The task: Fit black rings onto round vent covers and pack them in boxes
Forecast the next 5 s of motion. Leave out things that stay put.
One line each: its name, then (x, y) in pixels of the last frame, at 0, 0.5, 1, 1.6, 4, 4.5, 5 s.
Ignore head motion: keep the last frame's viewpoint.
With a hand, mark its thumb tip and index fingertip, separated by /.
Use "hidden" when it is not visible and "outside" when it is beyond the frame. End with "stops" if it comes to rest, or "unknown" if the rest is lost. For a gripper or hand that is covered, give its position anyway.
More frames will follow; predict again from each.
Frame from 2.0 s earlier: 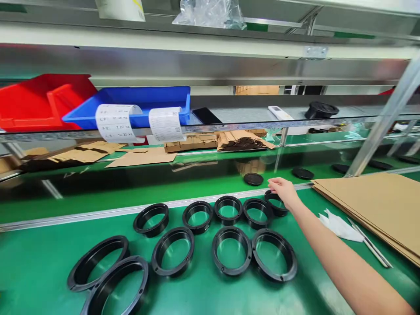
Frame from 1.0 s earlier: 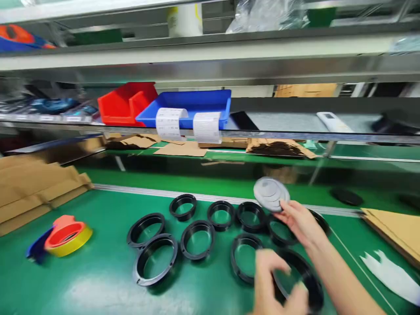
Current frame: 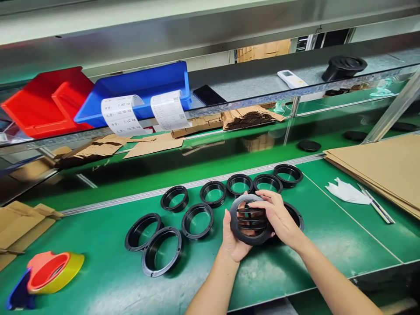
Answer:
round black vent cover: (251, 220) (251, 216) (253, 218) (281, 241) (284, 214) stops
round black vent cover: (308, 145) (308, 145) (308, 145) (308, 145) hidden (257, 218) (253, 222)
left hand: (228, 208)/(246, 195) (227, 203)/(248, 195) (229, 205)/(253, 199) (263, 230)/(283, 224) unknown
right hand: (268, 210)/(252, 207) (277, 213)/(261, 205) (275, 220)/(260, 205) (276, 283)/(269, 218) unknown

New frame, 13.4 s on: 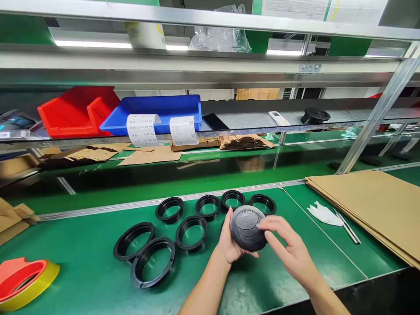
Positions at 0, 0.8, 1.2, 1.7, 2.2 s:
round black vent cover: (249, 227) (252, 238) (253, 240) (255, 245) (257, 248)
left hand: (232, 209)/(258, 219) (236, 214)/(259, 222) (236, 215)/(260, 224) (238, 217)/(263, 226) (242, 221)/(264, 230)
right hand: (263, 235)/(255, 231) (270, 224)/(256, 226) (271, 225)/(257, 228) (275, 229)/(259, 228) (256, 269)/(251, 222)

